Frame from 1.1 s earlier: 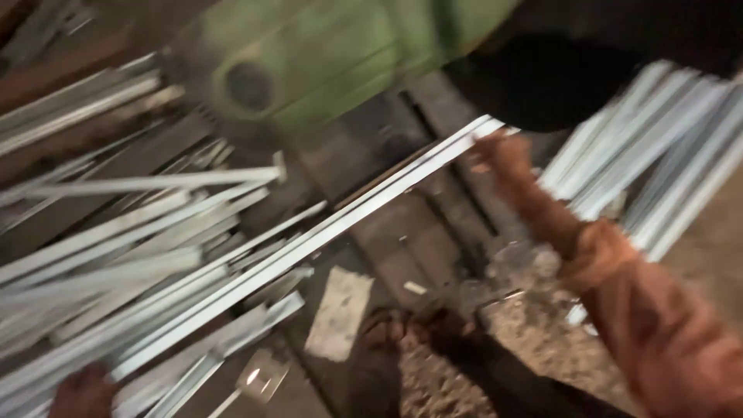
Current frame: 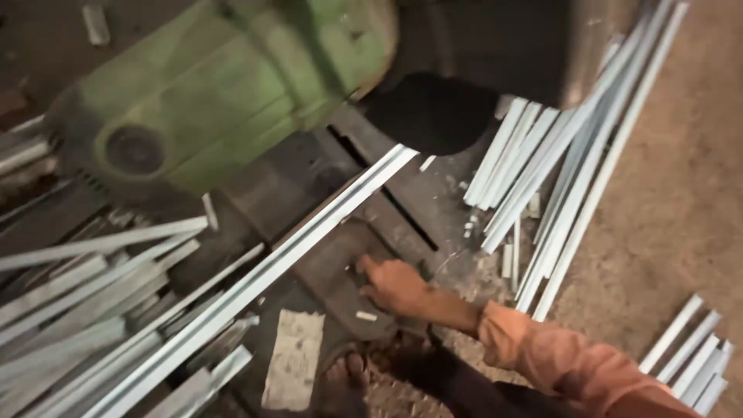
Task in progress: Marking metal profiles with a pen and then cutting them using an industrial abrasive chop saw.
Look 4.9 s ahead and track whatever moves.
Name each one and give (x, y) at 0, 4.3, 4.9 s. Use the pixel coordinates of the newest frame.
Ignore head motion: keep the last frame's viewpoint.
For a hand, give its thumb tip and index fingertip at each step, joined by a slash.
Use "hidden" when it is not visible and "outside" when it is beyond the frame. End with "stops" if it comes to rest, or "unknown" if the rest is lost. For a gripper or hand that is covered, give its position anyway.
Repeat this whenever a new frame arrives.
right hand: (365, 292)/(369, 266) (466, 116)/(463, 116) (470, 115)/(461, 113)

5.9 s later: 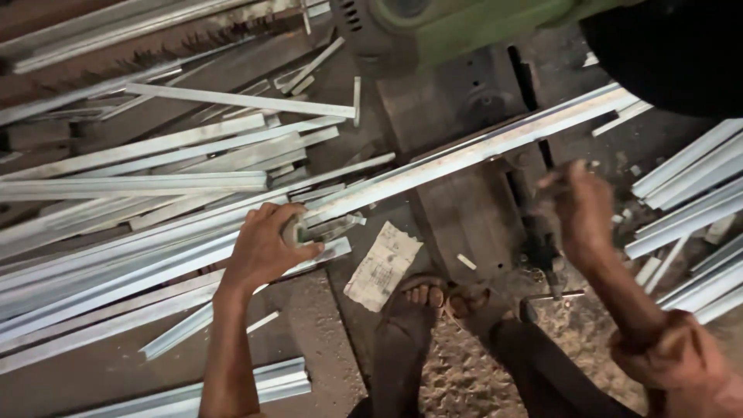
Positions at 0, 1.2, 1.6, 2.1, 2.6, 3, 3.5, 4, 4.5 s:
tape measure: (296, 230) (293, 238) (290, 237) (290, 236) (291, 237) (293, 241) (288, 242) stops
thin dark marking pen: (555, 188) (508, 179) (502, 177) (503, 176) (504, 181) (508, 215) (466, 232) (458, 228) (458, 228)
left hand: (320, 252)/(304, 213) (318, 249)/(291, 212) (316, 257)/(293, 221) (318, 257)/(295, 219) (320, 259)/(295, 220) (317, 260)/(296, 222) (312, 256)/(293, 221) stops
right hand: (585, 161)/(554, 182) (488, 172)/(489, 160) (485, 170)/(488, 159) (485, 171)/(489, 161) (488, 174)/(492, 167) (488, 208)/(488, 195) (465, 257)/(483, 217) (525, 226)/(536, 195) (597, 166)/(586, 164)

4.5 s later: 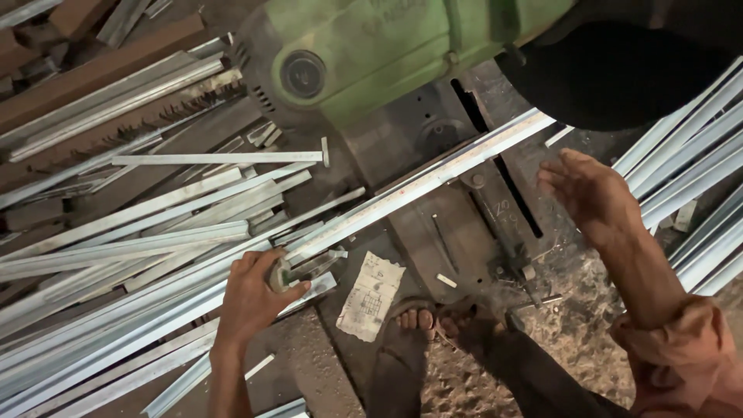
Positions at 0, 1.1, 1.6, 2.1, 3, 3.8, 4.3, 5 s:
long silver metal profile: (354, 218) (354, 218) (354, 218) (354, 218) (352, 212) (363, 203) (362, 188) (367, 187)
tape measure: (281, 274) (284, 276) (295, 315) (310, 345) (286, 312) stops
left hand: (305, 285)/(282, 251) (311, 291)/(287, 256) (320, 331)/(301, 294) (342, 361)/(326, 320) (230, 299)/(189, 285) (242, 283)/(223, 271) (256, 266)/(239, 257) (263, 258)/(243, 247)
right hand: (565, 156)/(557, 154) (566, 149)/(556, 156) (609, 107)/(596, 108) (467, 195)/(447, 207) (548, 134)/(557, 104) (601, 87)/(593, 64) (628, 58)/(613, 35) outside

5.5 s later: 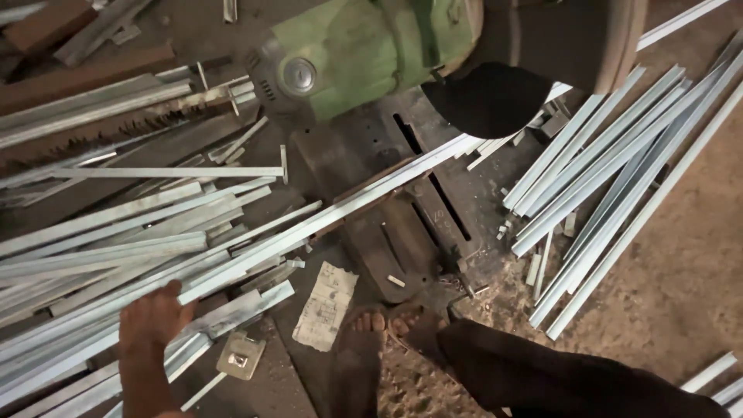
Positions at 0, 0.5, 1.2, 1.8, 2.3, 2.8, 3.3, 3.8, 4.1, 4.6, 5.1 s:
long silver metal profile: (319, 221) (312, 226) (293, 232) (289, 228) stops
green chop saw: (429, 88) (440, 136) (427, 186) (383, 206) (373, 201) (370, 205) (380, 205) (358, 220) (355, 209) (368, 220) (380, 218)
left hand: (197, 303)/(179, 291) (202, 296)/(184, 288) (202, 289)/(187, 281) (206, 283)/(189, 278) (204, 284)/(186, 279) (205, 282)/(185, 279) (203, 280)/(186, 278) (204, 278)/(186, 277) (208, 281)/(188, 281) stops

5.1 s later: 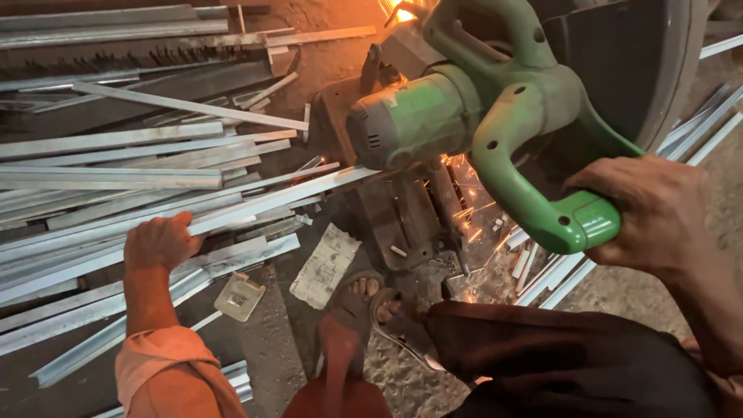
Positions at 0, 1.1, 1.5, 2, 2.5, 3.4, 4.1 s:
green chop saw: (509, 108) (510, 107) (508, 108) (508, 107) (504, 111) (497, 115) (497, 120)
left hand: (202, 230)/(185, 231) (205, 227)/(183, 228) (193, 230)/(182, 227) (186, 232)/(181, 227) (198, 228)/(181, 228) stops
right hand: (577, 214)/(570, 187) (577, 215)/(573, 189) (577, 220)/(572, 185) (578, 225)/(572, 191) (567, 229)/(564, 197) (547, 228)/(551, 205) (547, 237)/(548, 211)

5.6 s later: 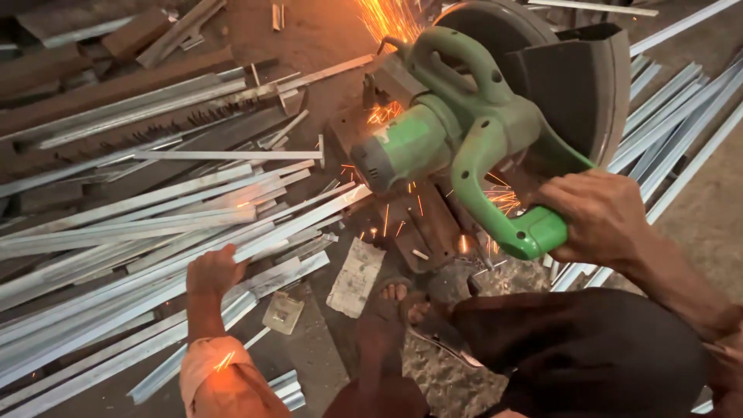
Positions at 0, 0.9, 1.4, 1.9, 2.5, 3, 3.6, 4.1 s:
long silver metal profile: (304, 222) (302, 224) (301, 221) (298, 222) (297, 221) (297, 221) (357, 211) (357, 211)
green chop saw: (482, 128) (473, 135) (473, 134) (470, 136) (470, 135) (475, 141) (470, 111) (608, 90)
left hand: (247, 261)/(229, 256) (244, 260)/(226, 259) (244, 257)/(224, 256) (240, 261)/(223, 259) (240, 259)/(221, 259) (239, 262)/(220, 258) (242, 221)/(221, 187) (624, 63)/outside
right hand: (541, 227)/(535, 206) (536, 234)/(529, 208) (536, 238)/(532, 210) (534, 244)/(530, 214) (533, 246)/(528, 212) (541, 252)/(526, 217) (510, 160)/(511, 116) (589, 167)/(597, 153)

